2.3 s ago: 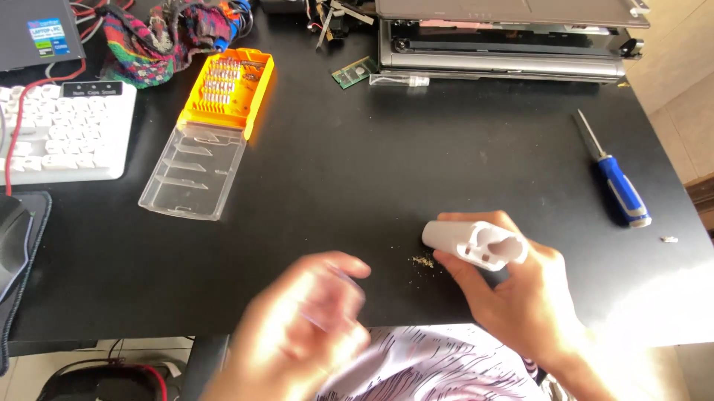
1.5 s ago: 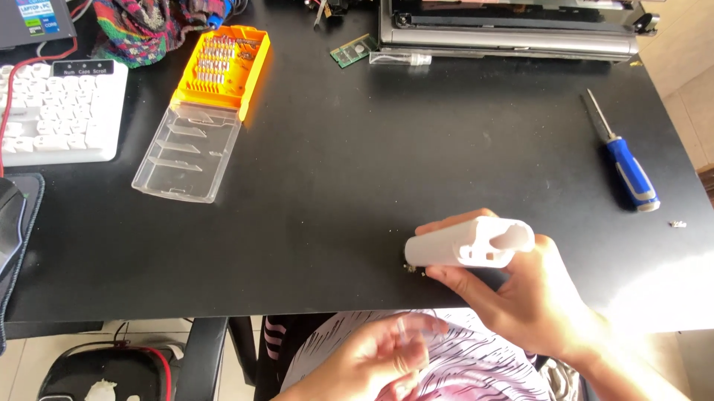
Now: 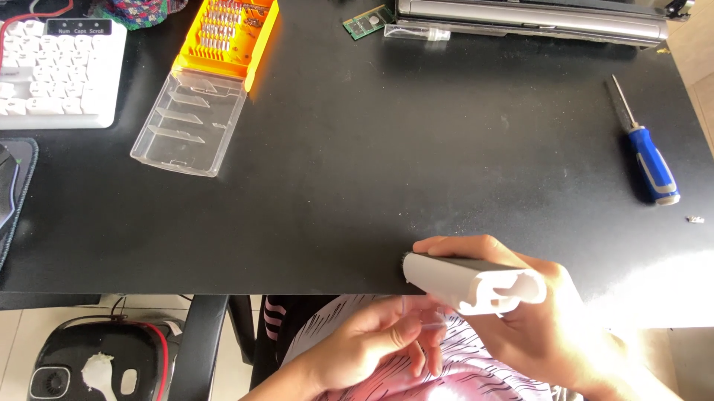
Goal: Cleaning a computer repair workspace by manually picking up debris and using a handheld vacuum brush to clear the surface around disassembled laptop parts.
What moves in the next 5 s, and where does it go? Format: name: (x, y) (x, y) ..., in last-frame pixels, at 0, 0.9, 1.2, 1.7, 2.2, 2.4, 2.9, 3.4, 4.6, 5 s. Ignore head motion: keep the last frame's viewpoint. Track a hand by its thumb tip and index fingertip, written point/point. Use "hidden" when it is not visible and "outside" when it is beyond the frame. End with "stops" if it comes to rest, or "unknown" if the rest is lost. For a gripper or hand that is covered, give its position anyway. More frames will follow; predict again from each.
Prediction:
white cleaning brush: (473, 283) (470, 290) (470, 296) (472, 303) (474, 310) (481, 313) (506, 243) (485, 292) (477, 327) (463, 327)
small clear plastic cap: (424, 314) (419, 313) (416, 311) (413, 311) (412, 311) (412, 309) (419, 309) (418, 309) (405, 309) (400, 309)
left hand: (417, 321)/(457, 315) (418, 314)/(428, 343) (416, 312)/(423, 342) (412, 313)/(417, 346) (412, 312)/(416, 346) (410, 312)/(418, 347) (412, 314)/(426, 348) (414, 312)/(421, 351) (415, 316)/(426, 345) (409, 315)/(421, 350)
right hand: (451, 300)/(429, 251) (455, 305)/(423, 259) (449, 311)/(423, 264) (443, 318)/(426, 266) (449, 312)/(430, 271) (452, 321)/(434, 273) (467, 256)/(465, 229) (438, 298)/(441, 265) (429, 346)/(426, 288) (430, 337)/(415, 285)

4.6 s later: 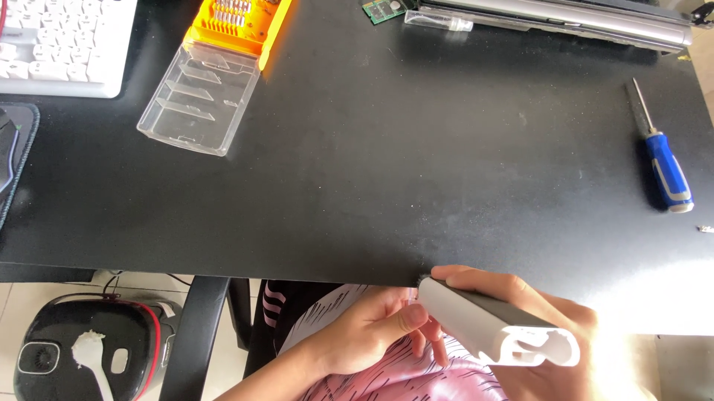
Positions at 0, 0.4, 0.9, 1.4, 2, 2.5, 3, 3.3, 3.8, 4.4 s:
white cleaning brush: (495, 321) (480, 321) (455, 194) (470, 291) (476, 337) (476, 265) (506, 275) (465, 302) (454, 317) (442, 313)
left hand: (428, 308)/(436, 338) (421, 306)/(430, 342) (421, 304)/(431, 334) (417, 306)/(435, 335) (417, 303)/(438, 341) (417, 304)/(426, 342) (414, 304)/(434, 329) (411, 304)/(431, 340) (410, 306)/(429, 346) (405, 299)/(421, 336)
right hand: (444, 338)/(444, 280) (445, 330)/(433, 276) (447, 205)/(439, 186) (464, 298)/(431, 252) (472, 371)/(427, 285) (448, 276)/(437, 232) (454, 289)/(451, 237) (449, 308)/(426, 258) (437, 322)/(418, 266) (447, 307)/(423, 262)

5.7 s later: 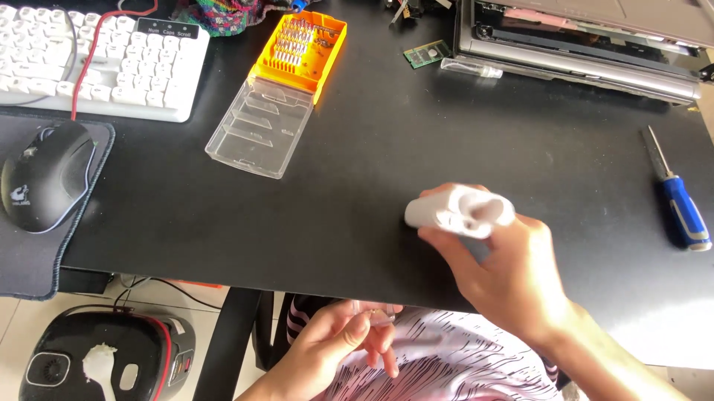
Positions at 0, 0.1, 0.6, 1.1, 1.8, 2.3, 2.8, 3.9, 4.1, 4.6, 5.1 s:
white cleaning brush: (457, 212) (439, 237) (425, 298) (478, 210) (517, 203) stops
small clear plastic cap: (374, 314) (373, 315) (371, 314) (383, 313) (391, 317) (394, 315) (392, 316) (387, 314) stops
left hand: (367, 318)/(400, 317) (369, 317)/(396, 326) (370, 313)/(383, 354) (377, 316)/(397, 339) (385, 323)/(413, 317) (391, 322)/(417, 319) (388, 322)/(415, 319) (384, 317)/(388, 351) stops
right hand: (424, 241)/(421, 218) (420, 260)/(414, 223) (422, 304)/(405, 262) (468, 257)/(460, 234) (465, 359)/(460, 356) (447, 354)/(438, 351) (461, 347)/(454, 348) (420, 359)/(435, 374) (429, 352)/(441, 365) (431, 350)/(439, 365) (450, 356)/(439, 370)

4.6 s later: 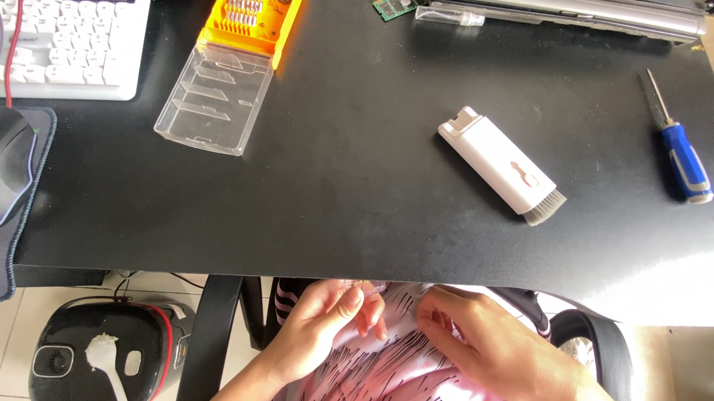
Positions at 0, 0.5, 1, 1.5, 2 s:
small clear plastic cap: (364, 288) (364, 288) (370, 296) (430, 350) (539, 344)
left hand: (360, 290)/(371, 328) (361, 289)/(369, 327) (365, 305)/(391, 309) (431, 366)/(458, 345) (557, 356)/(562, 360)
right hand: (416, 323)/(426, 337) (435, 328)/(424, 343) (501, 366)/(488, 339) (689, 325)/(675, 358) (520, 346)/(530, 310)

